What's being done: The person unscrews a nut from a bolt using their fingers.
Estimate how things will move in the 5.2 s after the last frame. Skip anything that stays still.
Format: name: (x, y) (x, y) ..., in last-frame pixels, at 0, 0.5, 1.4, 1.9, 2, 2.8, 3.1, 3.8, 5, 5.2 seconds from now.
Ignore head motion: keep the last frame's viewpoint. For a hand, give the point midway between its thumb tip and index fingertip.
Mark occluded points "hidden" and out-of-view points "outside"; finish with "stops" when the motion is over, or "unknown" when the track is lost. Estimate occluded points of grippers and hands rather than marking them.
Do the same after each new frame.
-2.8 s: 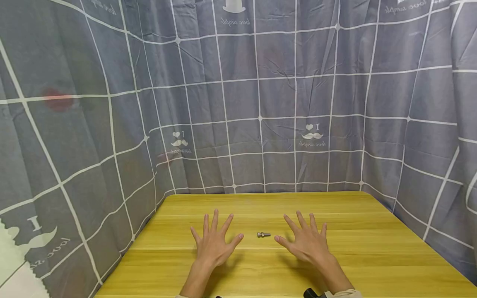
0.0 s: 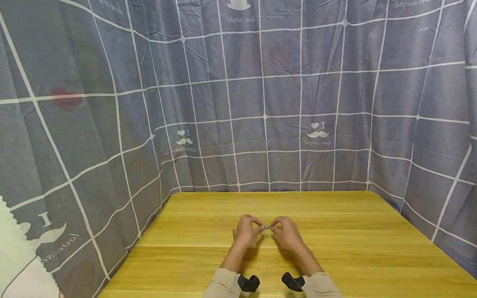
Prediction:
silver metal bolt: (267, 227) (268, 208) (267, 195) stops
small silver hex nut: (265, 227) (267, 208) (267, 195) stops
left hand: (262, 228) (263, 209) (262, 197) stops
right hand: (269, 229) (270, 209) (267, 197) stops

